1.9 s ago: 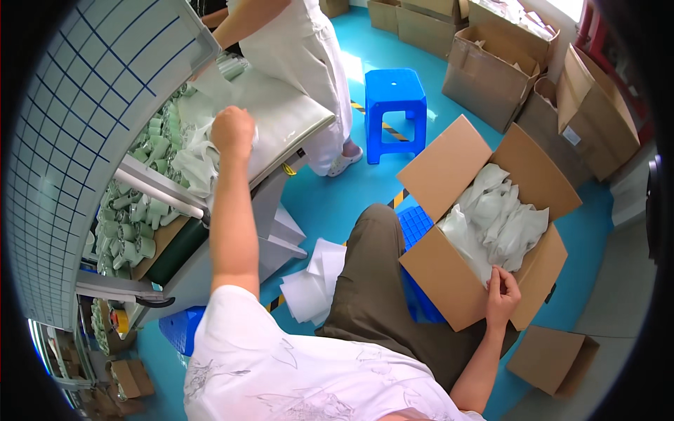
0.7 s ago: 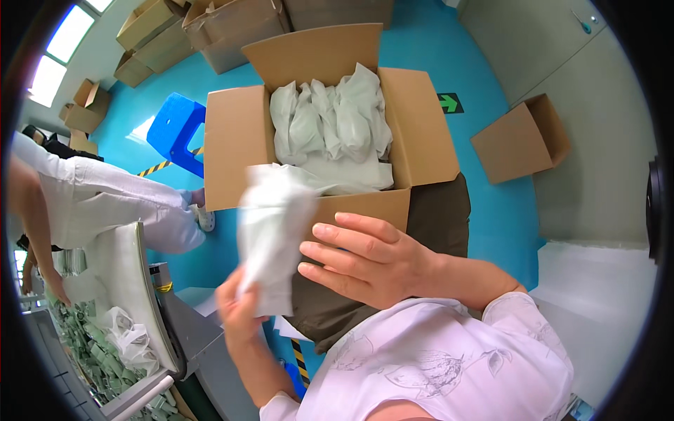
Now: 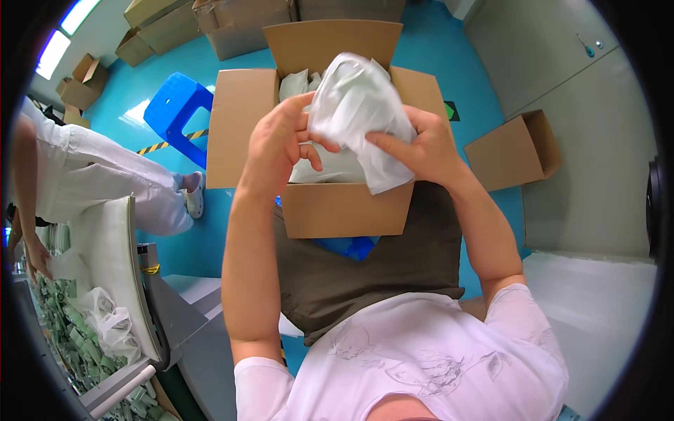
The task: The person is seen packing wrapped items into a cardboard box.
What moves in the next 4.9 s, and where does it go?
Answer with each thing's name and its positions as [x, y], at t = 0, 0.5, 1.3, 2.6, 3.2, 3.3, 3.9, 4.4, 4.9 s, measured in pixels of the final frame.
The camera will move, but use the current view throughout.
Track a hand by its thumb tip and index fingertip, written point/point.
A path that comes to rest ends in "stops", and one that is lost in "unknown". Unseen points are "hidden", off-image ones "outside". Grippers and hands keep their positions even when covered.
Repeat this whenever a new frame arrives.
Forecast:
item wrapped in white foam bag: [360, 114] [378, 108] [364, 109] [364, 108] [357, 130] [353, 142] [341, 159] [359, 163] [359, 163]
left hand: [291, 96]/[328, 101] [363, 155]/[342, 97] [379, 156]/[360, 132] [386, 147]/[372, 125] [364, 155]/[359, 153] [338, 161]/[331, 157] [343, 182]/[330, 174] [303, 201]/[302, 189] [324, 157]/[318, 129]
right hand: [375, 143]/[374, 120] [357, 122]/[366, 104] [372, 110]/[377, 82] [376, 100]/[378, 72] [355, 132]/[357, 115] [352, 144]/[352, 130] [358, 163]/[357, 162] [363, 136]/[349, 124] [324, 116]/[321, 80]

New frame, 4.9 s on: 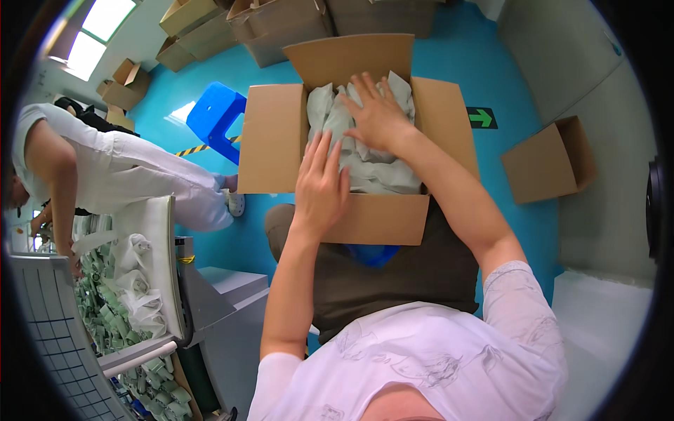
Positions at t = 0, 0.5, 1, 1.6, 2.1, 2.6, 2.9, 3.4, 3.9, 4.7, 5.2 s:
white square foam sheet: hidden hidden hidden hidden [323, 302] [319, 314] [316, 307] [209, 213] [369, 122] [371, 131] [371, 131]
left hand: [345, 169]/[339, 143] [367, 152]/[342, 120] [365, 164]/[342, 135] [260, 262]/[256, 255] [329, 299]/[334, 302] [326, 283]/[329, 287] [312, 284]/[310, 291] [241, 268]/[224, 259] [364, 156]/[367, 129] [359, 172]/[369, 141] [251, 180]/[237, 176]
right hand: [349, 129]/[345, 94] [358, 125]/[372, 102] [373, 158]/[376, 126] [390, 206]/[385, 170] [409, 193]/[400, 169] [403, 206]/[409, 172] [399, 211]/[403, 178] [387, 206]/[392, 174] [426, 149]/[427, 126] [398, 167]/[387, 151] [370, 161]/[358, 135]

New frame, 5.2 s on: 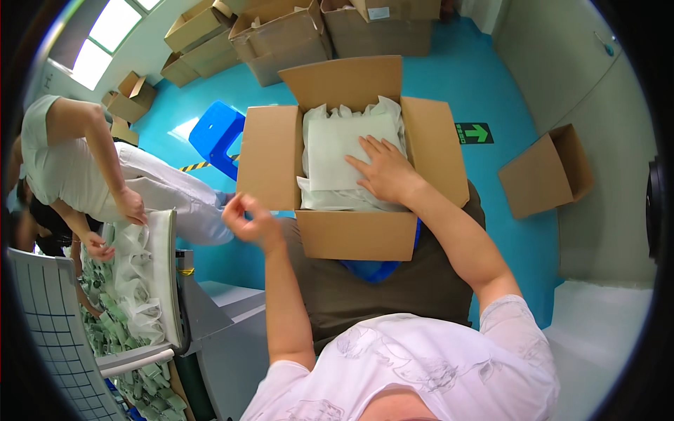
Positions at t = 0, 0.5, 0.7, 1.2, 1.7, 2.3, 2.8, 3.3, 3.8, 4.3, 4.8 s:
left hand: [247, 198]/[235, 194] [330, 200]/[322, 163] [354, 200]/[346, 178] [355, 199]/[345, 175] [350, 205]/[334, 163] [333, 188]/[318, 154] [309, 145]/[284, 159] [284, 129]/[268, 141] [276, 130]/[264, 142] [280, 128]/[270, 139] [336, 161]/[336, 137]
right hand: [361, 180]/[350, 155] [360, 180]/[349, 156] [366, 178]/[357, 160] [453, 168]/[465, 154] [375, 187]/[361, 165] [378, 171]/[373, 147] [447, 133]/[446, 138] [420, 113]/[430, 119] [414, 110]/[424, 116] [420, 117]/[421, 129] [440, 129]/[433, 119]

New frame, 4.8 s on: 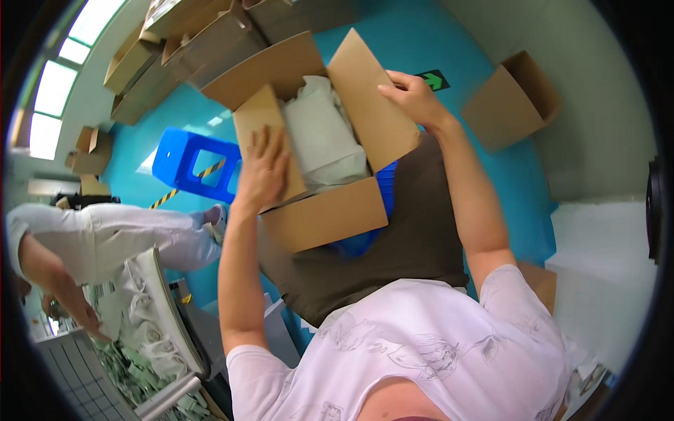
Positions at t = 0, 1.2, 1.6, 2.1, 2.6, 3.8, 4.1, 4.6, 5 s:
cardboard packing box: [316, 142] [304, 149] [300, 152] [302, 153] [290, 155] [295, 152] [295, 152] [298, 151] [301, 152]
left hand: [284, 153]/[279, 130] [302, 157]/[291, 133] [302, 186]/[293, 157] [316, 186]/[295, 151] [211, 210]/[193, 186] [307, 165]/[276, 143] [270, 188]/[236, 172] [315, 188]/[310, 169] [281, 212]/[262, 208]
right hand: [377, 90]/[368, 82] [324, 177]/[310, 142] [322, 183]/[307, 138] [355, 153]/[332, 121] [333, 138]/[324, 115] [313, 154]/[308, 121] [343, 122]/[346, 85] [313, 181]/[308, 150] [323, 173]/[308, 158]

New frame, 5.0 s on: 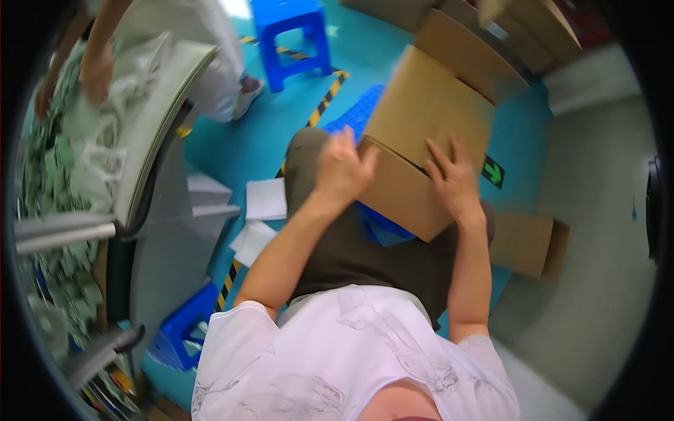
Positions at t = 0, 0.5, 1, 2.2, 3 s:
cardboard packing box: [432, 132] [418, 139] [395, 148] [436, 145] [439, 133]
left hand: [369, 151]/[353, 131] [380, 208]/[360, 170] [417, 236]/[410, 188] [374, 177]/[381, 160] [329, 81]/[332, 71]
right hand: [430, 162]/[431, 140] [451, 171]/[442, 145] [450, 169]/[441, 140] [431, 149]/[433, 121] [460, 211]/[473, 191]

